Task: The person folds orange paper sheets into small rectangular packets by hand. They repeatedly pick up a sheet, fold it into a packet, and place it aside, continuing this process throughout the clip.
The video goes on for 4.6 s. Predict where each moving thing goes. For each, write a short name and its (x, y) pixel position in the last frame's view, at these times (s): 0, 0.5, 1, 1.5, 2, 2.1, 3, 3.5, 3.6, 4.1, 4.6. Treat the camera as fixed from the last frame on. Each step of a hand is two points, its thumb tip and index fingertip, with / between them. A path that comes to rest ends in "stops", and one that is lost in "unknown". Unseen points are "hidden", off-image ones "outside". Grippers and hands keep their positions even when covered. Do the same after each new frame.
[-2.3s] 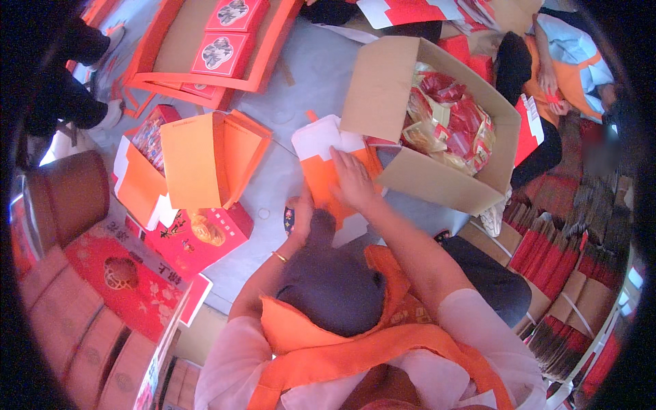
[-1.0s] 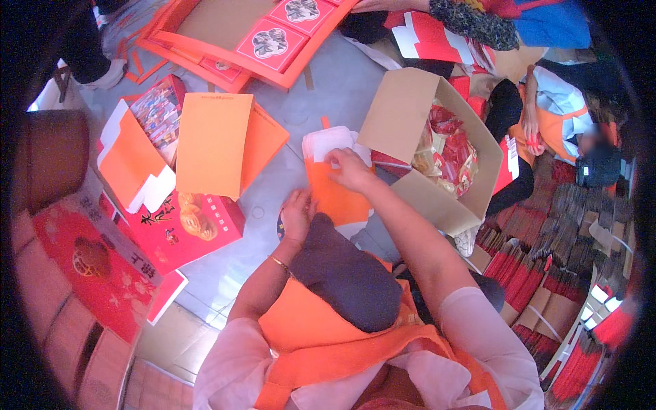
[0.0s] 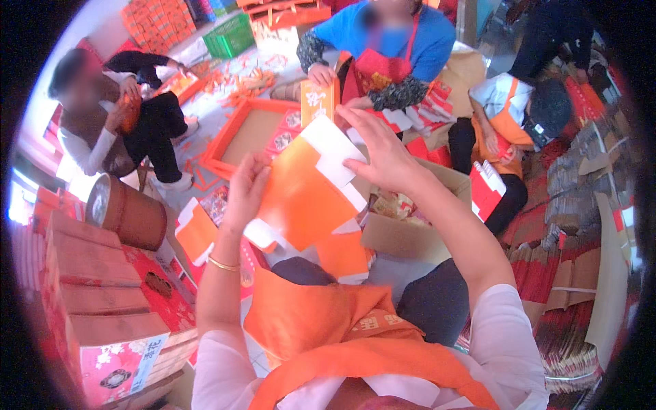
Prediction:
orange paper carton: (305, 190) (361, 321) (400, 347) (395, 344) (397, 295) (405, 306) (422, 304) (425, 295) (427, 299) (423, 318) (433, 324)
left hand: (267, 168)/(268, 164) (351, 262)/(370, 252) (407, 282)/(418, 265) (357, 326)/(355, 286) (382, 296)/(355, 250) (389, 309)/(365, 260) (399, 266)/(399, 261) (421, 248)/(423, 238) (422, 252)/(425, 245) (425, 275)/(429, 273) (426, 292)/(438, 279)
right hand: (351, 161)/(342, 108) (427, 265)/(409, 244) (454, 307)/(447, 298) (461, 287)/(453, 261) (427, 285)/(451, 241) (439, 300)/(454, 260) (463, 260)/(457, 242) (462, 251)/(459, 252) (467, 258)/(463, 258) (455, 284)/(450, 283) (464, 298)/(455, 284)

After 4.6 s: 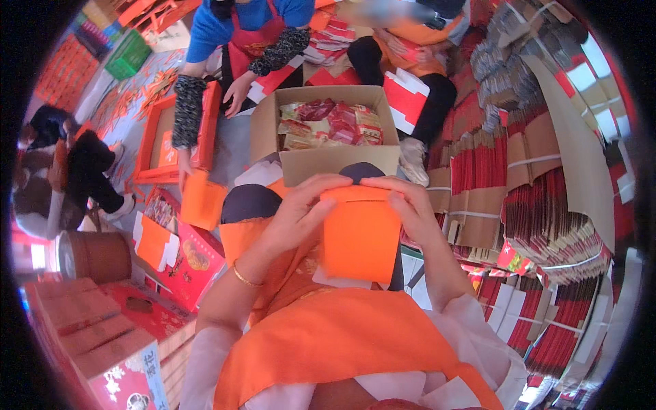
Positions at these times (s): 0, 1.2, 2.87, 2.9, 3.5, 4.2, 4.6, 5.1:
orange paper carton: (360, 234) (373, 238) (379, 246) (379, 246) (379, 250) (376, 241) (375, 247) (365, 235)
left hand: (332, 200)/(345, 184) (358, 209)/(343, 167) (360, 222)/(345, 178) (360, 223)/(346, 180) (359, 225)/(352, 183) (350, 238)/(342, 200) (357, 212)/(359, 174) (328, 205)/(337, 185)
right hand: (386, 195)/(369, 184) (395, 202)/(376, 188) (381, 210)/(355, 197) (381, 211)/(355, 197) (384, 214)/(357, 198) (382, 195)/(380, 189) (379, 200)/(384, 194) (390, 218)/(399, 187)

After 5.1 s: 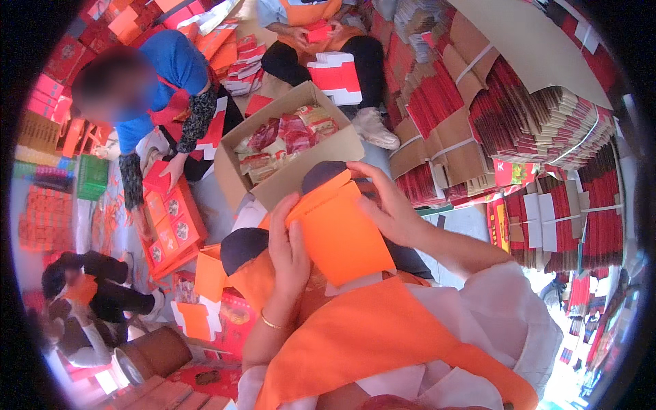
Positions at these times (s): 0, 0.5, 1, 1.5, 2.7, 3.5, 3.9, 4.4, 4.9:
orange paper carton: (341, 231) (284, 274) (276, 291) (280, 287) (273, 214) (266, 233) (261, 225) (248, 226) (233, 219)
left hand: (295, 222)/(294, 200) (256, 266)/(252, 228) (251, 287)/(244, 249) (251, 284)/(241, 247) (257, 252)/(221, 228) (273, 254)/(238, 241) (234, 228)/(227, 218) (207, 235)/(226, 219) (281, 275)/(307, 250)
right hand: (355, 204)/(350, 170) (292, 263)/(268, 229) (276, 279)/(256, 254) (280, 276)/(261, 253) (311, 174)/(294, 112) (294, 211)/(273, 174) (277, 191)/(263, 169) (327, 237)/(297, 191) (293, 165)/(283, 156)

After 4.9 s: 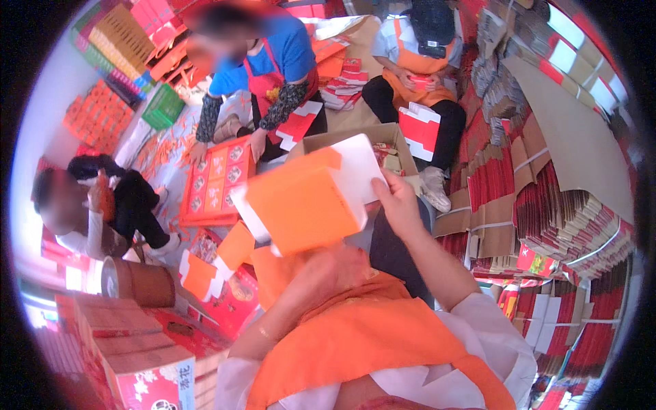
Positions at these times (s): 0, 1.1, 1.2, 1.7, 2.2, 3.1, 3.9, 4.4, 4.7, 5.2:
orange paper carton: (304, 202) (312, 243) (313, 248) (310, 254) (317, 260) (326, 258) (327, 257) (331, 260) (333, 262) (332, 267)
left hand: (329, 261)/(355, 252) (280, 231)/(276, 212) (281, 236)/(276, 219) (264, 241)/(277, 223) (271, 246)/(290, 234) (297, 246)/(297, 226) (299, 245)/(296, 218) (315, 256)/(289, 219) (324, 260)/(295, 218) (319, 269)/(300, 223)
right hand: (373, 183)/(367, 174) (333, 191)/(337, 161) (330, 205)/(333, 173) (332, 211)/(322, 202) (337, 217)/(333, 206) (341, 229)/(334, 215) (342, 221)/(314, 216) (339, 228)/(305, 222) (347, 230)/(312, 224) (348, 232)/(316, 227)

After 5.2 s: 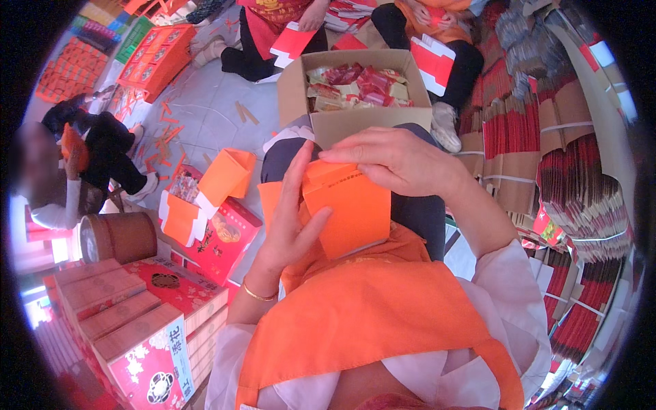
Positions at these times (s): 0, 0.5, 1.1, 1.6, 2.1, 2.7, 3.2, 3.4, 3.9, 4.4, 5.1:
orange paper carton: (348, 207) (355, 215) (358, 224) (360, 225) (356, 218) (370, 184) (306, 131) (323, 151) (301, 163) (280, 172) (309, 161)
wrapped pastry packet with red label: hidden hidden hidden hidden hidden hidden hidden hidden (335, 96) (329, 99) (327, 33)
left hand: (329, 209)/(306, 150) (319, 207)/(315, 166) (322, 207)/(317, 173) (319, 209)/(322, 175) (318, 210)/(327, 184) (325, 183)/(294, 137) (302, 164)/(285, 148) (319, 177)/(300, 155) (295, 181)/(269, 165) (255, 188)/(244, 184) (300, 175)/(283, 163)
right hand: (369, 164)/(328, 155) (368, 174)/(328, 166) (377, 187)/(338, 178) (383, 186)/(347, 178) (382, 195)/(350, 163) (386, 147)/(363, 113) (377, 161)/(380, 123) (368, 142)/(368, 95) (328, 147)/(329, 126) (335, 101)/(339, 93) (342, 30)/(340, 32)

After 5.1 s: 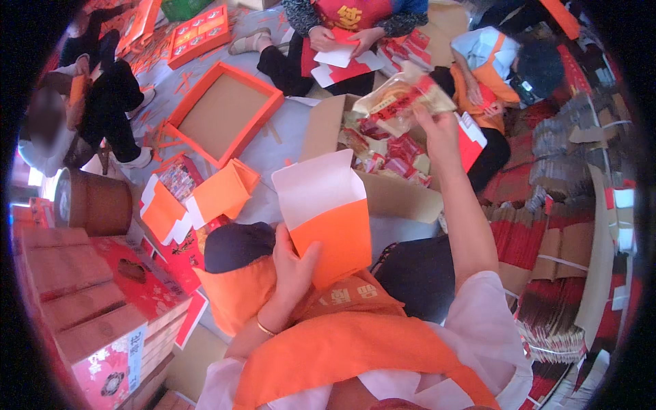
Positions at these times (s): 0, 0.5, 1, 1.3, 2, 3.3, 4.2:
orange paper carton: (328, 231) (368, 278) (363, 282) (369, 297) (371, 321) (383, 320) (383, 340)
wrapped pastry packet with red label: (400, 101) (406, 241) (397, 275) (391, 292) (380, 325) hidden hidden
left hand: (316, 242)/(300, 221) (352, 276)/(342, 248) (344, 281)/(333, 248) (341, 298)/(321, 248) (329, 307)/(340, 290) (351, 340)/(362, 298) (349, 363)/(356, 330)
right hand: (415, 105)/(408, 102) (420, 236)/(436, 191) (424, 263)/(436, 234) (408, 288)/(420, 251) (413, 305)/(411, 291) (400, 359)/(408, 293) (401, 367)/(407, 313)

